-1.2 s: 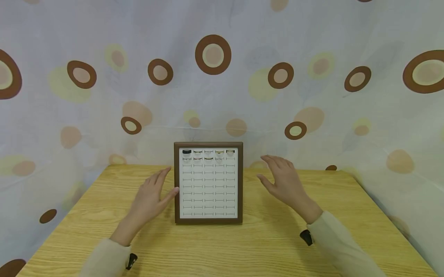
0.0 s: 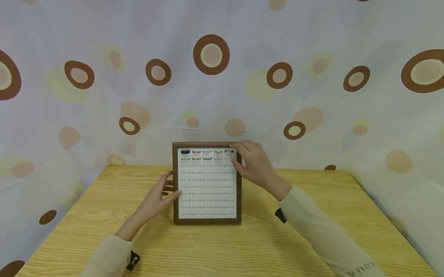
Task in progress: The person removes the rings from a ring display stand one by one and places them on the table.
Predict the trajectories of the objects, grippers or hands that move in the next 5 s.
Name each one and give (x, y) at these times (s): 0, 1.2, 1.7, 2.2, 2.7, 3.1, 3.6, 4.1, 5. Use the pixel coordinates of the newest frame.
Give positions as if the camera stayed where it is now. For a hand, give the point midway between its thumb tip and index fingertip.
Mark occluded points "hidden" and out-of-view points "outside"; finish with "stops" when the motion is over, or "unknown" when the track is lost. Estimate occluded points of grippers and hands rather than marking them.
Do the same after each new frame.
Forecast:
dark metal ring: (229, 152) (229, 152) (229, 152) (230, 151) (231, 151) (232, 152) (248, 155) (260, 171) (269, 194)
right hand: (236, 153) (232, 151) (232, 151) (232, 151) (234, 151) (235, 152) (251, 154) (262, 171) (273, 191)

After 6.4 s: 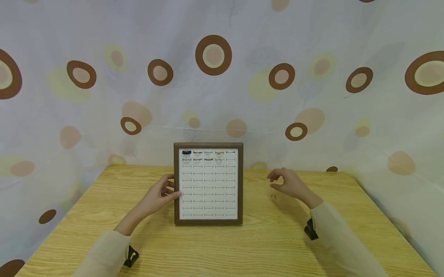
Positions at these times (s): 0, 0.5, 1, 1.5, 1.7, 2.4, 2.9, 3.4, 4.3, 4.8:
right hand: (272, 181) (266, 173) (255, 169) (243, 164) (238, 162) (225, 154) stops

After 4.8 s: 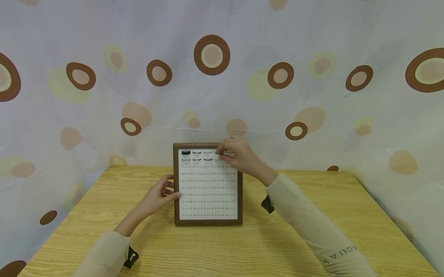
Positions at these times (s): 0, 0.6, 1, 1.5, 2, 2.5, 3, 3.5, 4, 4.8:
gold ring: (219, 155) (234, 156) (250, 166) (263, 186) (265, 197) stops
right hand: (223, 155) (238, 157) (254, 166) (265, 184) (268, 193) (267, 198) (267, 200) (268, 195) (268, 181) (255, 169)

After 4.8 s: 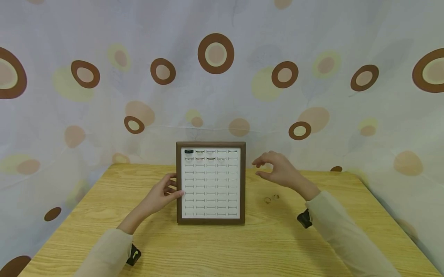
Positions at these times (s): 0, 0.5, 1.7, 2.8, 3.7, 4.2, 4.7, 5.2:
thin silver ring: (222, 159) (222, 159) (222, 159) (221, 159) (221, 159) (225, 160) (244, 166) (260, 182)
right hand: (258, 169) (245, 165) (225, 159) (225, 158) (225, 159) (230, 160) (248, 166) (263, 180)

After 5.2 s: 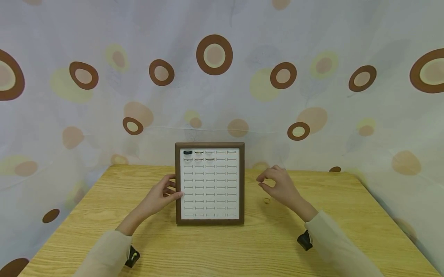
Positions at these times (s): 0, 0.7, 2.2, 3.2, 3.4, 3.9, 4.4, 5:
thin silver ring: (259, 182) (275, 201) (276, 205) (277, 207) (277, 207) (277, 207) (277, 207) hidden
right hand: (262, 181) (278, 198) (276, 200) (265, 174) (262, 170) (248, 166) (232, 163) (220, 156)

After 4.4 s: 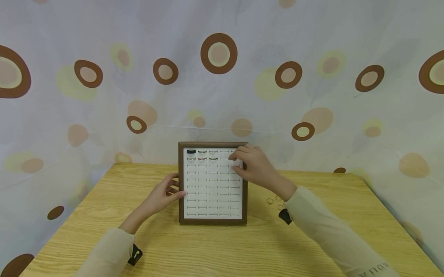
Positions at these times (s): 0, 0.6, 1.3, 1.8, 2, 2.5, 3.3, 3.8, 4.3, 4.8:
pale silver ring: (213, 152) (213, 152) (212, 152) (211, 151) (211, 151) (211, 151) (212, 151) (213, 152) (227, 154) (249, 158)
right hand: (236, 163) (223, 156) (216, 152) (216, 151) (215, 151) (216, 151) (216, 151) (218, 152) (232, 153) (254, 159)

